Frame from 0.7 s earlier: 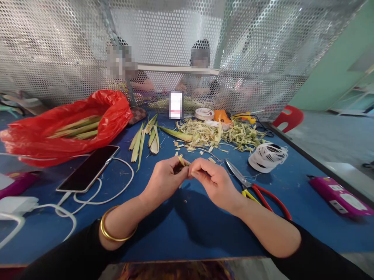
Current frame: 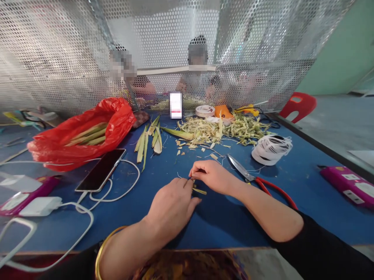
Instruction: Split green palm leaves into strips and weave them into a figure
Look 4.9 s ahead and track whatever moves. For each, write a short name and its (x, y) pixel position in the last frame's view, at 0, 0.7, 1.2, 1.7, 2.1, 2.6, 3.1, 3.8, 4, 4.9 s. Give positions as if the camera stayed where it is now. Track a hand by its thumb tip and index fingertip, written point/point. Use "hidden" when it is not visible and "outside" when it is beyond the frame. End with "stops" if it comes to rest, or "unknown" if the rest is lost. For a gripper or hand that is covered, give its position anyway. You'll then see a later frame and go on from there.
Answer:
woven palm leaf figure: (196, 190) (186, 188) (185, 188) (183, 190) (184, 192) (186, 187) (185, 188) (184, 186) (184, 186) (188, 180)
left hand: (197, 198)/(194, 188) (189, 177)/(185, 182) (189, 177)/(191, 178) (193, 182)/(191, 185) (192, 181)/(189, 182) (190, 173)/(186, 174) (190, 179)/(186, 178) (184, 173)/(187, 174) (186, 174)/(187, 175) (185, 170)/(187, 173)
right hand: (194, 175)/(192, 179) (194, 176)/(194, 180) (192, 176)/(193, 180) (190, 168)/(189, 173) (193, 174)/(188, 172) (193, 171)/(194, 175) (194, 167)/(188, 168) (195, 173)/(187, 172) (194, 173)/(186, 171) (198, 170)/(193, 171)

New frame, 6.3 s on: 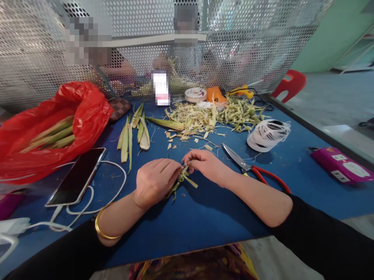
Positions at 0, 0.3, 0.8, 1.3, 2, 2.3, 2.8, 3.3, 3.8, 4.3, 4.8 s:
woven palm leaf figure: (182, 177) (182, 176) (179, 176) (177, 174) (179, 174) (178, 174) (176, 171) (177, 173) (178, 176) (178, 178) (176, 182)
piece of thin white string: hidden hidden (183, 166) (186, 164) (181, 165) (184, 164) (182, 163) (167, 156) (169, 159) (180, 166) (180, 166)
left hand: (179, 169)/(180, 171) (178, 169)/(179, 171) (176, 166)/(177, 168) (175, 164)/(178, 165) (176, 164)/(179, 165) (176, 163)/(178, 165) (170, 163)/(170, 166) (176, 162)/(169, 168) (177, 157)/(174, 164) (178, 158)/(175, 167) (182, 164)/(178, 171)
right hand: (191, 166)/(187, 167) (186, 166)/(190, 169) (193, 162)/(192, 165) (194, 165)/(187, 165) (182, 166)/(186, 168) (189, 165)/(192, 169) (189, 163)/(195, 169) (185, 162)/(190, 169) (185, 164)/(188, 170) (187, 166)/(192, 172) (186, 161)/(187, 167)

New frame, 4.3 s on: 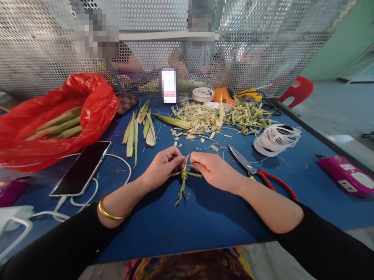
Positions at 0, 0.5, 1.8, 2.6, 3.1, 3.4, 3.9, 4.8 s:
left hand: (186, 156)/(181, 165) (189, 162)/(184, 169) (191, 166)/(186, 168) (185, 167)/(185, 168) (182, 167)/(188, 164) (180, 165)/(184, 167) (185, 165)/(186, 167) (175, 160)/(177, 163)
right hand: (194, 165)/(199, 171) (194, 159)/(195, 166) (194, 166)/(193, 169) (194, 165)/(183, 161) (194, 167)/(185, 163) (194, 167)/(184, 163) (195, 165)/(186, 166) (198, 171)/(201, 174)

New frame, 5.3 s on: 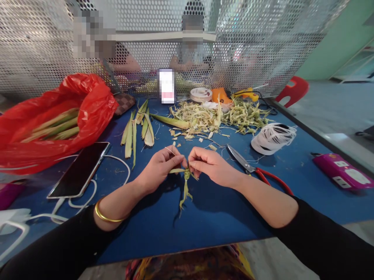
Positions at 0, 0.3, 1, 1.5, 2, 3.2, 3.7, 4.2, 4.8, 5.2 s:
woven palm leaf figure: (186, 176) (186, 181) (187, 163) (184, 160) (181, 160) (160, 146) (159, 150) (160, 153) (166, 162) (168, 166)
scissors with red and yellow handles: (252, 170) (252, 170) (252, 170) (252, 170) (252, 170) (245, 172) (246, 172) (232, 175) (200, 183) (199, 186)
piece of thin white string: (171, 152) (177, 152) (190, 150) (191, 146) (191, 150) hidden hidden hidden hidden hidden
left hand: (185, 156)/(181, 162) (186, 162)/(183, 169) (193, 168)/(192, 163) (186, 163)/(186, 168) (183, 156)/(184, 162) (157, 140)/(157, 140) (153, 142)/(152, 143) (155, 146)/(156, 147) (164, 153)/(166, 154) (166, 160)/(167, 157)
right hand: (191, 164)/(193, 167) (188, 168)/(193, 172) (190, 152)/(193, 158) (197, 147)/(198, 152) (207, 140)/(210, 130) (244, 162)/(244, 157) (261, 183)/(254, 163) unknown

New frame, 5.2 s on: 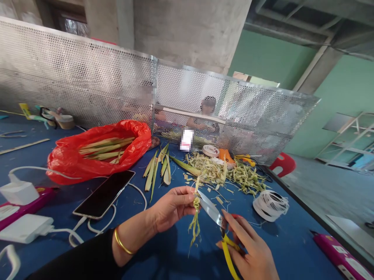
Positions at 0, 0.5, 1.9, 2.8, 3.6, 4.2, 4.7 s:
woven palm leaf figure: (196, 204) (196, 204) (198, 210) (199, 212) (201, 219) (202, 206) (203, 204)
scissors with red and yellow handles: (223, 225) (223, 225) (222, 227) (223, 229) (222, 230) (240, 224) (242, 218)
left hand: (197, 198)/(195, 197) (198, 199)/(195, 197) (200, 203)/(197, 200) (200, 204)/(198, 202) (204, 208)/(201, 206) (203, 199)/(199, 199) (205, 202)/(199, 198)
right hand: (223, 240)/(224, 211) (223, 238)/(222, 211) (218, 241)/(220, 214) (228, 241)/(220, 214) (229, 249)/(216, 214) (235, 237)/(234, 211) (232, 227)/(237, 209)

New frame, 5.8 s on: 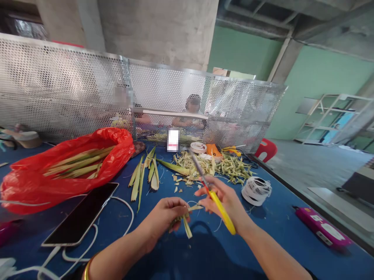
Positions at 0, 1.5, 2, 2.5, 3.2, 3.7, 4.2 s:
woven palm leaf figure: (185, 215) (176, 203) (167, 191) (174, 202) (174, 200) (167, 198) hidden
scissors with red and yellow handles: (209, 190) (210, 189) (199, 206) (196, 209) (194, 209) (199, 196) (191, 203)
left hand: (189, 210)/(189, 214) (179, 193)/(177, 201) (169, 182)/(169, 188) (177, 189)/(176, 194) (178, 189)/(176, 195) (171, 188)/(170, 187) unknown
right hand: (199, 202)/(201, 183) (202, 195)/(203, 184) (196, 224)/(198, 217) (192, 227)/(195, 219) (188, 226)/(193, 221) (198, 203)/(199, 196) (196, 213)/(194, 205)

